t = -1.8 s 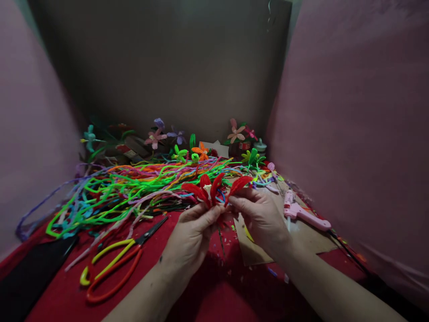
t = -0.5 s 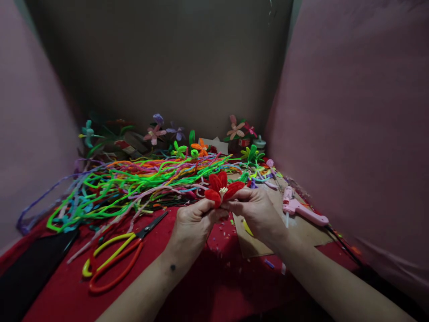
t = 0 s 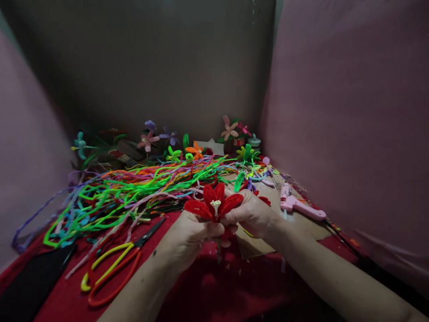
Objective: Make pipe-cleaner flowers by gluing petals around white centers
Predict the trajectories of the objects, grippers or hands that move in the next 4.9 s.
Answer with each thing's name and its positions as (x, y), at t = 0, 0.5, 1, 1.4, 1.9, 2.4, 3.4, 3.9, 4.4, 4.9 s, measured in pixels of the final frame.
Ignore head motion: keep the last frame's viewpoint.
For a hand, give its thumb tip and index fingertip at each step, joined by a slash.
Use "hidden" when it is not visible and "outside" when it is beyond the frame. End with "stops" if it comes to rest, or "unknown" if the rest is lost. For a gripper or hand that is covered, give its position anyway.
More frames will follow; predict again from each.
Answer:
red pipe-cleaner flower with white center: (215, 206) (217, 204) (198, 190) (197, 186) (195, 186) (205, 192) (217, 198) (216, 195) (213, 191) (208, 188)
red pipe-cleaner petal: (232, 202) (233, 203) (216, 184) (213, 179) (210, 177) hidden hidden hidden hidden hidden
red pipe-cleaner petal: hidden hidden (251, 197) (251, 197) (245, 181) (237, 194) (230, 217) (238, 207) (236, 202) (228, 195)
left hand: (227, 227)/(233, 213) (228, 225)/(232, 223) (215, 212)/(217, 214) (212, 207)/(210, 209) (209, 203)/(208, 205) (216, 208)/(214, 206) (229, 219)/(229, 219) (229, 218)/(226, 219) (225, 212)/(219, 215) (219, 208)/(215, 208)
right hand: (221, 223)/(225, 221) (224, 223)/(227, 218) (247, 187)/(241, 181) (257, 183)/(249, 185) (247, 177)/(239, 174) (236, 200)/(233, 187) (241, 221)/(238, 227) (257, 209)/(250, 211) (302, 210)/(294, 192) unknown

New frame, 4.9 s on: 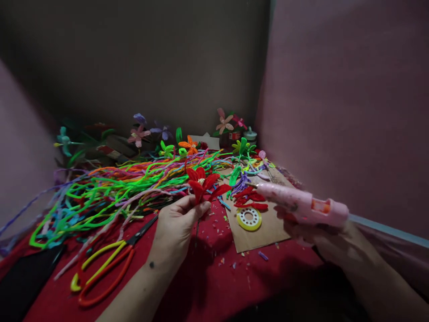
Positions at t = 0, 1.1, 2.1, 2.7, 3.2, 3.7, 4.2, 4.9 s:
red pipe-cleaner flower with white center: (200, 183) (207, 186) (208, 187) (199, 183) (196, 181) (202, 187) (206, 190) (215, 192)
red pipe-cleaner petal: (221, 191) (223, 191) (223, 192) (220, 189) (221, 188) (230, 193) (231, 192) (228, 194)
pink hot glue gun: hidden (262, 217) (263, 217) (282, 210) (288, 194) (295, 200) stops
left hand: (212, 203)/(208, 204) (214, 205)/(212, 207) (214, 205)/(212, 208) (208, 202)/(206, 204) (208, 201)/(205, 202) (217, 207)/(214, 204) (219, 211)/(220, 207) (226, 218)/(223, 216)

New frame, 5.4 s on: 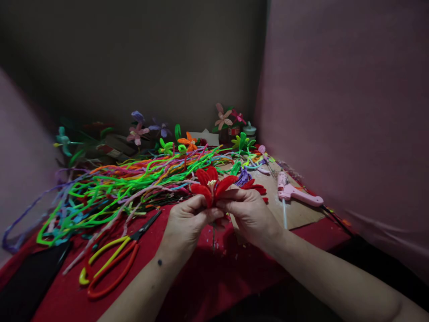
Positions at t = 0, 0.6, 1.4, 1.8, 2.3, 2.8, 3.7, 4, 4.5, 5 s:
red pipe-cleaner flower with white center: (212, 186) (214, 194) (214, 200) (211, 194) (212, 191) (215, 189) (195, 173) (195, 175) (189, 187) (188, 185)
red pipe-cleaner petal: (226, 184) (229, 197) (234, 200) (229, 198) (230, 195) (234, 194) hidden hidden hidden hidden
left hand: (224, 212)/(221, 209) (225, 220)/(227, 217) (227, 230)/(230, 230) (232, 222)/(227, 219) (214, 209)/(212, 205) (216, 210)/(217, 208) (205, 191)/(211, 180) (207, 190)/(208, 182) (193, 198)/(193, 182) (195, 199)/(194, 183)
right hand: (216, 204)/(215, 203) (218, 214)/(219, 214) (226, 220)/(224, 224) (220, 209)/(216, 206) (219, 210)/(217, 200) (220, 206)/(219, 200) (202, 195)/(200, 179) (201, 194)/(195, 172) (215, 193)/(216, 171) (220, 199)/(206, 200)

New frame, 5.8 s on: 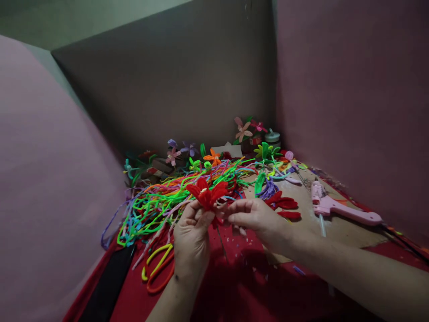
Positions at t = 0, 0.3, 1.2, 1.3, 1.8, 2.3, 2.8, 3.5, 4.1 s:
red pipe-cleaner flower with white center: (206, 194) (213, 197) (219, 200) (219, 196) (214, 204) (214, 211) (222, 217) (204, 198) (213, 201)
yellow tape roll: (283, 226) (283, 226) (283, 226) (283, 226) (283, 226) (283, 226) (279, 227) (275, 227) (253, 220)
left hand: (216, 208)/(209, 199) (222, 214)/(216, 201) (219, 214)/(223, 199) (219, 213)/(221, 204) (225, 222)/(228, 219) (221, 226)/(228, 221) (229, 232)/(232, 226) (216, 210)/(217, 210) (224, 216)/(228, 208)
right hand: (228, 221)/(224, 219) (222, 227)/(222, 227) (224, 223)/(224, 222) (225, 219)/(226, 218) (223, 224)/(224, 225) (224, 230)/(224, 208) (230, 219)/(225, 212) (281, 236)/(275, 235) (261, 229)/(250, 211)

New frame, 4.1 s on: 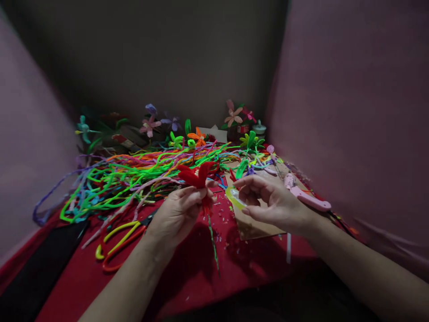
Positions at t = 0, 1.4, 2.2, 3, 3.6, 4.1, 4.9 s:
red pipe-cleaner flower with white center: (197, 176) (190, 172) (212, 181) (216, 181) (219, 182) (222, 177) (221, 178)
yellow tape roll: (237, 198) (230, 206) hidden hidden (225, 212) (227, 212) hidden
left hand: (207, 192)/(211, 185) (203, 188)/(206, 186) (219, 197)/(221, 204) (218, 199)/(219, 210) (218, 198)/(219, 211) (221, 205)/(213, 189) (214, 199)/(217, 196)
right hand: (242, 208)/(234, 190) (216, 197)/(216, 202) (213, 197)/(217, 206) (214, 192)/(210, 197) (216, 194)/(208, 202) (216, 188)/(219, 194) (217, 188)/(208, 192)

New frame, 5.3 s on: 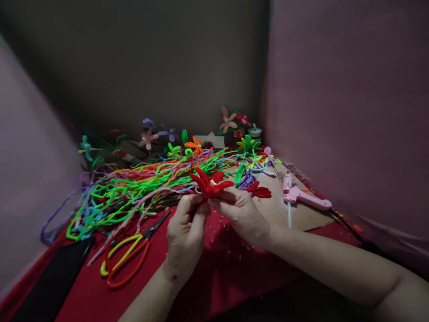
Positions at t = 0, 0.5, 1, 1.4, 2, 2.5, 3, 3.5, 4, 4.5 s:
red pipe-cleaner flower with white center: (210, 185) (199, 180) (211, 184) (214, 186) (214, 188) (218, 189) stops
left hand: (207, 204)/(207, 202) (202, 199)/(197, 200) (208, 205)/(206, 205) (210, 209)/(215, 203) (206, 203)/(205, 207) (211, 204)/(210, 213) (208, 208)/(207, 205) (210, 208)/(210, 199) (211, 208)/(207, 205) (212, 207)/(213, 202)
right hand: (210, 199)/(202, 194) (212, 201)/(208, 209) (216, 197)/(220, 213) (212, 198)/(206, 203) (211, 205)/(205, 200) (215, 210)/(210, 200) (215, 206)/(213, 205) (216, 199)/(212, 200) (217, 204)/(210, 197) (220, 202)/(214, 200)

